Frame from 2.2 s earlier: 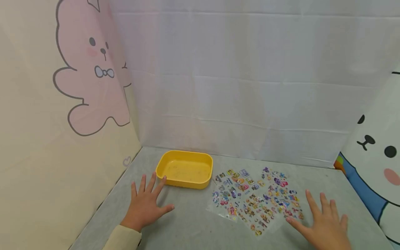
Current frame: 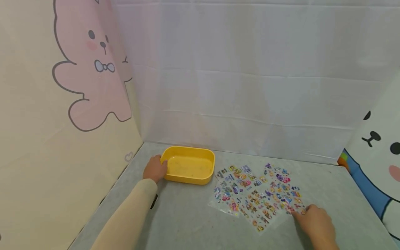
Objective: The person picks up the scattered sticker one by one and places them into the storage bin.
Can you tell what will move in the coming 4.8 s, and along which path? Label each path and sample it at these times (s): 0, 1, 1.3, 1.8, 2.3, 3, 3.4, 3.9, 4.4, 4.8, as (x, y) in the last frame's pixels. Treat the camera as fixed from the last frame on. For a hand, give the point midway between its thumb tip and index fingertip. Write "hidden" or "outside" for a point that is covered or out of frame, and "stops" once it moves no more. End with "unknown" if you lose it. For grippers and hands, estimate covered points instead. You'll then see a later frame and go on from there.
clear sticker sheet with small colorful cartoons: (288, 198) (288, 198) (288, 198) (286, 197) (286, 197) (286, 197) (288, 195) (293, 190) (296, 185) (284, 181)
right hand: (302, 217) (304, 214) (304, 214) (302, 213) (301, 213) (300, 211) (301, 204) (303, 194) (305, 187) (296, 189)

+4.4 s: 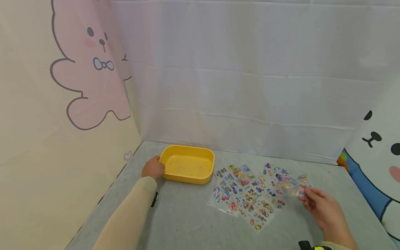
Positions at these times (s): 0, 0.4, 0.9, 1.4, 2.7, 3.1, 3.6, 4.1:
clear sticker sheet with small colorful cartoons: (295, 185) (284, 181) (279, 201) (277, 185) (223, 162) (209, 163) (199, 164) (195, 163)
right hand: (304, 187) (295, 189) (295, 204) (291, 192) (232, 170) (217, 171) (207, 169) (201, 167)

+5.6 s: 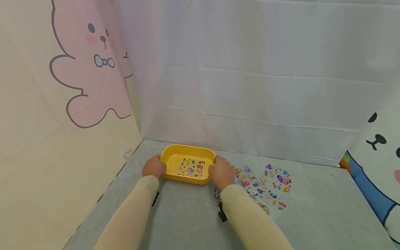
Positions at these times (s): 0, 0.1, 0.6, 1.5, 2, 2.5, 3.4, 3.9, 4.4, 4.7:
right hand: (212, 166) (213, 166) (229, 166) (277, 169) (284, 173) stops

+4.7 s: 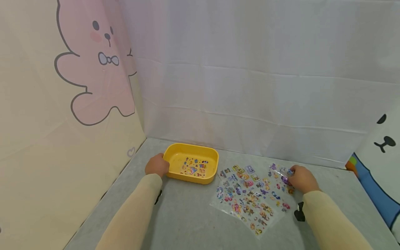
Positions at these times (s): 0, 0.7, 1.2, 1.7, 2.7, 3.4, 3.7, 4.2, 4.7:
clear sticker sheet with purple and pink ponies: (279, 176) (279, 176) (278, 176) (278, 178) (279, 178) (278, 168) (268, 169) (248, 163) (231, 162)
right hand: (291, 175) (290, 178) (290, 179) (289, 177) (292, 177) (290, 171) (279, 170) (260, 165) (242, 163)

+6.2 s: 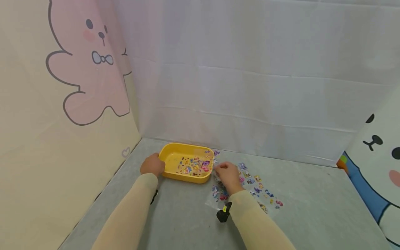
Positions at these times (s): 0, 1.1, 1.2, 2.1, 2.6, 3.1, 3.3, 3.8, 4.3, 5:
clear sticker sheet with purple and pink ponies: (202, 160) (180, 165) stops
clear sticker sheet with square pastel cartoons: (249, 177) (249, 177) (249, 177) (249, 177) (249, 177) (249, 177) (249, 177) (249, 177) (240, 173) (242, 172)
right hand: (215, 168) (212, 169) (213, 169) (238, 171) (248, 175) (251, 180) (250, 181) (253, 180) (252, 182) (255, 180)

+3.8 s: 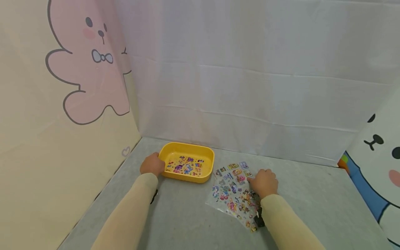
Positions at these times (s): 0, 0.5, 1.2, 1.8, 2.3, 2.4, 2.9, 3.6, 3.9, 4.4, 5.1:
clear sticker sheet with square pastel cartoons: (241, 173) (241, 173) (243, 172) (248, 170) (249, 167) (249, 167) (248, 167) (244, 168) (243, 164) (238, 158) (218, 160)
right hand: (254, 179) (253, 182) (256, 180) (258, 178) (253, 174) (254, 171) (254, 167) (256, 173) (254, 168) (246, 167) (227, 168)

